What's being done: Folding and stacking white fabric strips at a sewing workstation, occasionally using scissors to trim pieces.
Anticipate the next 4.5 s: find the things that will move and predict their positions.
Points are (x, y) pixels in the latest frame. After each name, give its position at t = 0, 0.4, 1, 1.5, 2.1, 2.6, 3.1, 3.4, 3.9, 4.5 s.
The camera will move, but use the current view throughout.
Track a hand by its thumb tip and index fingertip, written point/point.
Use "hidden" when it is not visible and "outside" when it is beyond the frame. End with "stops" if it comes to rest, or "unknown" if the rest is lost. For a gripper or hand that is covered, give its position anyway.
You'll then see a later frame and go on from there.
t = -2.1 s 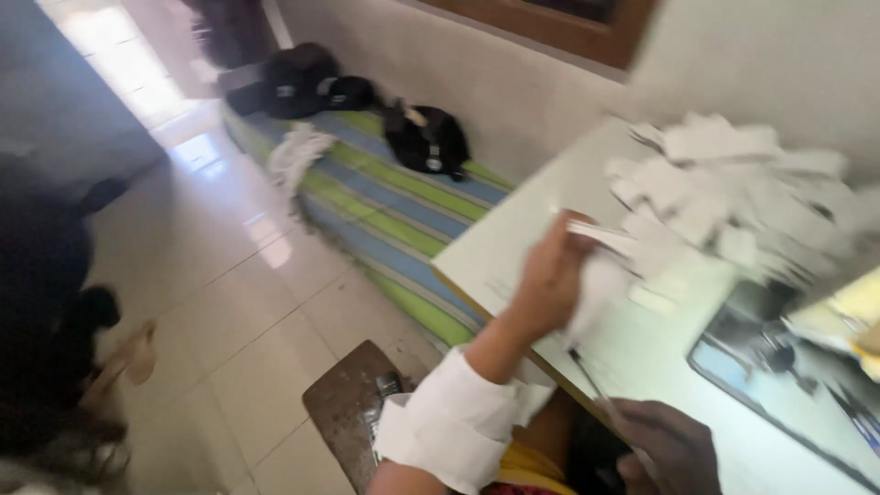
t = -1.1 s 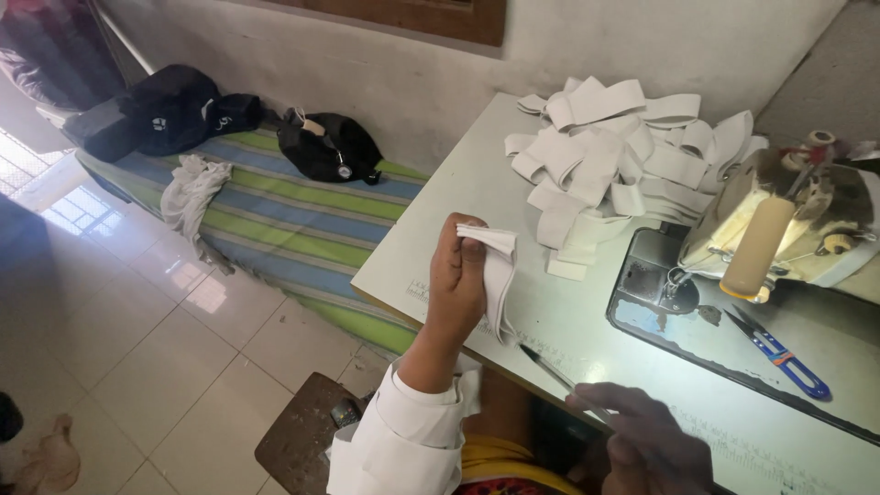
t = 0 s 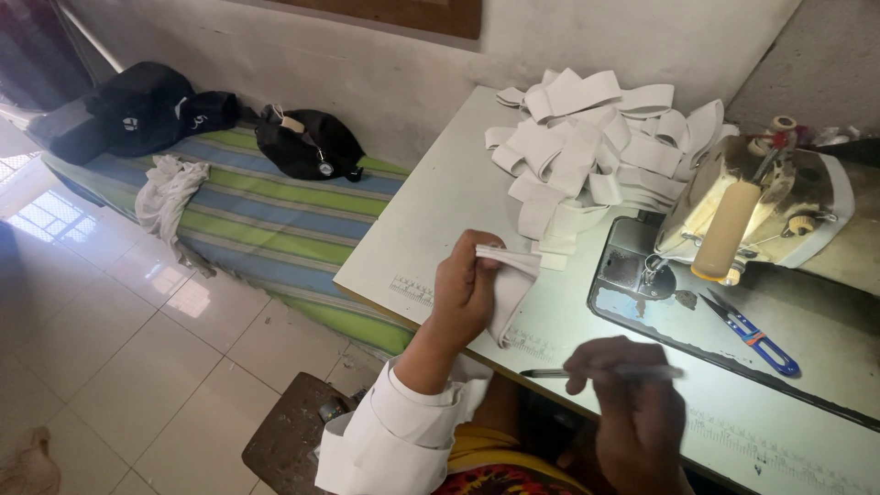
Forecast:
ballpoint pen: (605, 373) (611, 357) (587, 381) (526, 355) hidden hidden (680, 324) (654, 341) (669, 350) (686, 359)
white elastic fabric strip: (510, 289) (520, 308) (528, 327) (498, 396) (700, 107) stops
white elastic fabric strip: hidden hidden hidden hidden hidden hidden (595, 333) (600, 387) (580, 382) (530, 279)
left hand: (491, 253)/(501, 250) (514, 261)/(519, 246) (528, 276)/(533, 253) (472, 286)/(483, 270) (497, 174)/(516, 165) (546, 185)/(562, 174) (596, 325)/(591, 345) (602, 331)/(612, 299) (574, 296)/(581, 302) (420, 185)/(422, 184)
right hand: (603, 364)/(600, 371) (620, 379)/(615, 368) (573, 381)/(576, 378) (508, 379)/(492, 356) (463, 373)/(473, 363) (467, 379)/(493, 348) (633, 299)/(628, 317) (614, 322)/(606, 336) (564, 348)/(577, 350) (629, 356)/(640, 361)

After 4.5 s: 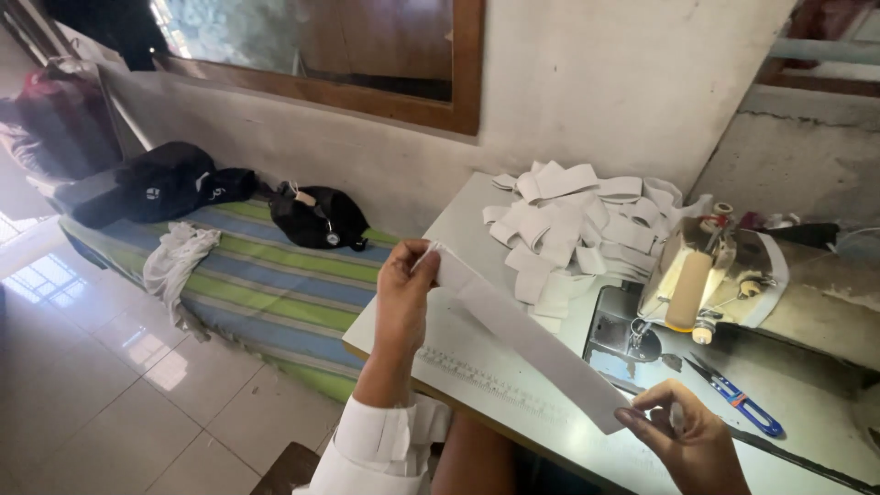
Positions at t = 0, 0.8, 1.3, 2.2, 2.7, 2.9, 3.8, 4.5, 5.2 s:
ballpoint pen: (675, 415) (669, 411) (663, 408) (637, 458) (622, 488) (598, 463) (566, 429) (598, 463) (595, 466)
white elastic fabric strip: (529, 337) (543, 352) (578, 402) (574, 382) (494, 323) (501, 323) (520, 350) (499, 332) (511, 340)
left hand: (433, 253)/(434, 251) (524, 290)/(522, 279) (566, 355)/(577, 349) (556, 357)/(567, 365) (469, 282)/(482, 284) (477, 279)/(489, 283) (494, 318)/(508, 313) (476, 293)/(489, 297) (486, 299)/(498, 303)
right hand: (623, 413)/(634, 418) (586, 416)/(581, 405) (603, 374)/(611, 370) (572, 385)/(590, 365) (597, 467)/(571, 449) (607, 490)/(604, 468) (542, 421)/(551, 417) (611, 482)/(612, 478) (601, 482)/(604, 473)

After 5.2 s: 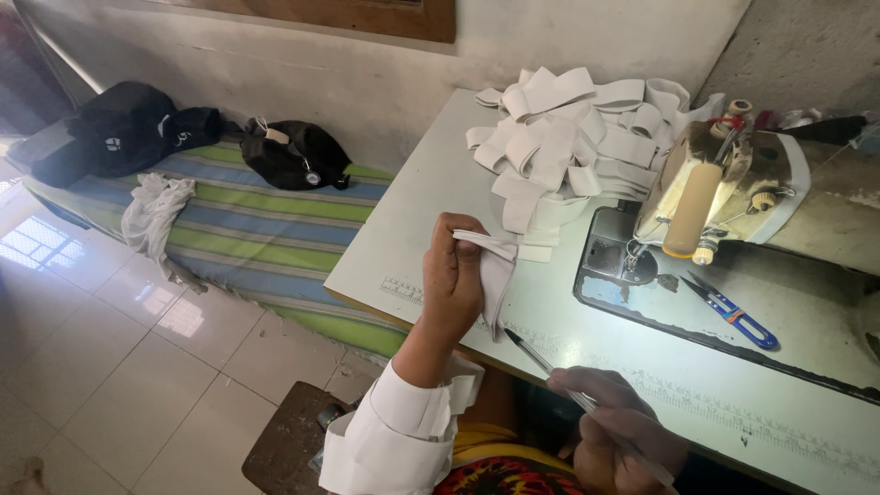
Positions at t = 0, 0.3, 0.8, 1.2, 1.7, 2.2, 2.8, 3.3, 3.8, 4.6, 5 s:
ballpoint pen: (587, 404) (586, 408) (571, 372) (587, 353) (626, 376) (601, 405) (654, 409) (586, 310) (602, 316) (629, 327) (604, 337)
white elastic fabric strip: (495, 278) (496, 279) (523, 292) (527, 303) (510, 307) (527, 329) (495, 317) (562, 218) (635, 109) stops
white elastic fabric strip: hidden hidden hidden hidden hidden hidden hidden hidden (462, 396) (570, 366) (546, 369)
left hand: (466, 234)/(481, 237) (467, 235)/(482, 238) (491, 259)/(506, 256) (494, 265)/(509, 261) (497, 254)/(504, 242) (523, 277)/(523, 252) (498, 262)/(506, 252) (402, 263)/(414, 251) (486, 180)/(502, 173) (550, 311)/(542, 273) (540, 310)/(550, 290)
right hand: (593, 420)/(596, 410) (594, 424)/(608, 421) (552, 359)/(540, 361) (569, 342)/(575, 344) (623, 396)/(619, 379) (577, 373)/(572, 366) (632, 380)/(620, 382) (562, 284)/(576, 251) (459, 364)/(469, 369) (587, 306)/(577, 304) (560, 320)/(543, 319)

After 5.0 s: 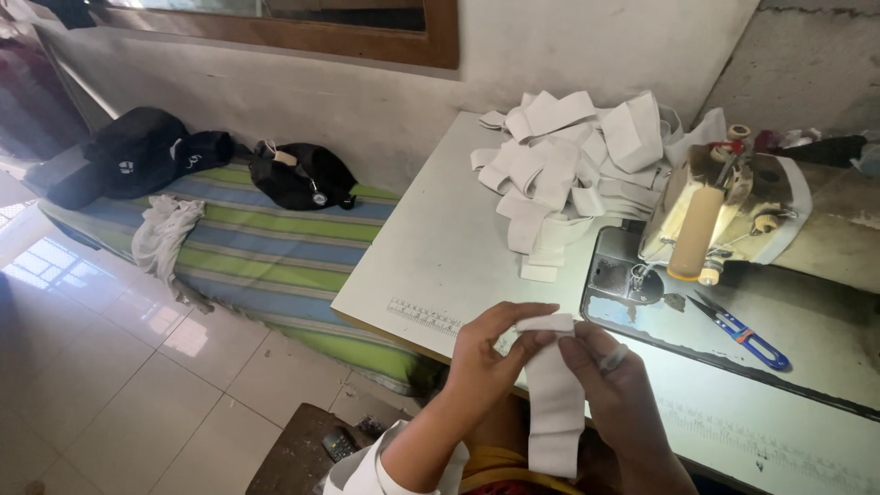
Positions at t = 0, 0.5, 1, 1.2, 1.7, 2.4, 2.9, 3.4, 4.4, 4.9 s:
ballpoint pen: (610, 359) (592, 358) (611, 385) (607, 392) (613, 364) (622, 323) (612, 374) (625, 378) (614, 402) (625, 392)
white elastic fabric strip: (553, 392) (475, 295) (471, 289) (469, 293) (494, 320) (572, 374) (552, 387) (562, 387) (475, 291) (533, 323)
left hand: (545, 333)/(555, 312) (373, 197)/(384, 196) (355, 191)/(371, 191) (358, 191)/(372, 190) (422, 215)/(428, 210) (565, 382)/(541, 307) (560, 336)/(565, 317) (578, 339)/(598, 325) (390, 184)/(413, 191) (532, 270)/(539, 269)
right hand: (565, 342)/(549, 340) (547, 388)/(567, 381) (560, 372)/(580, 379) (563, 377)/(568, 367) (562, 433)/(542, 424) (612, 307)/(596, 295) (569, 347)/(574, 341) (574, 349)/(566, 349) (574, 396)/(561, 389) (566, 358)/(573, 353)

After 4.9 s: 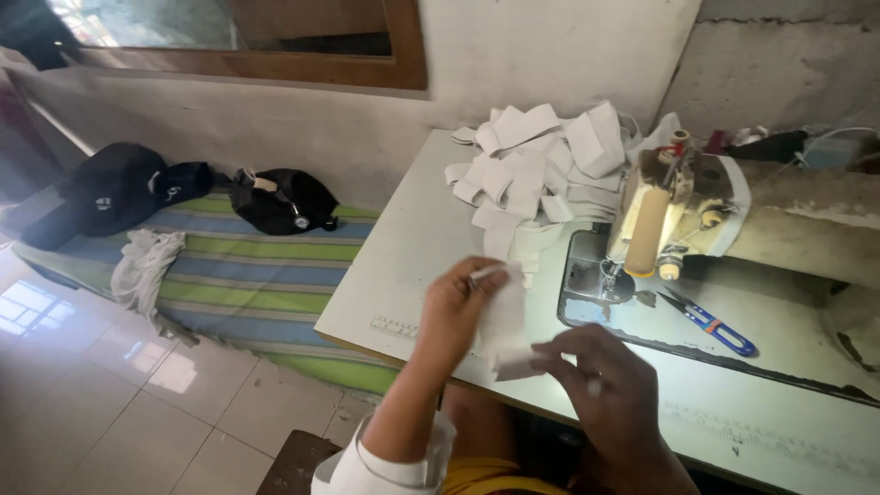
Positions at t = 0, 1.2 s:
ballpoint pen: (594, 386) (493, 407)
white elastic fabric strip: (505, 327) (477, 332)
left hand: (500, 276)/(508, 275) (442, 307)/(458, 323)
right hand: (538, 358)/(544, 353) (491, 369)/(506, 374)

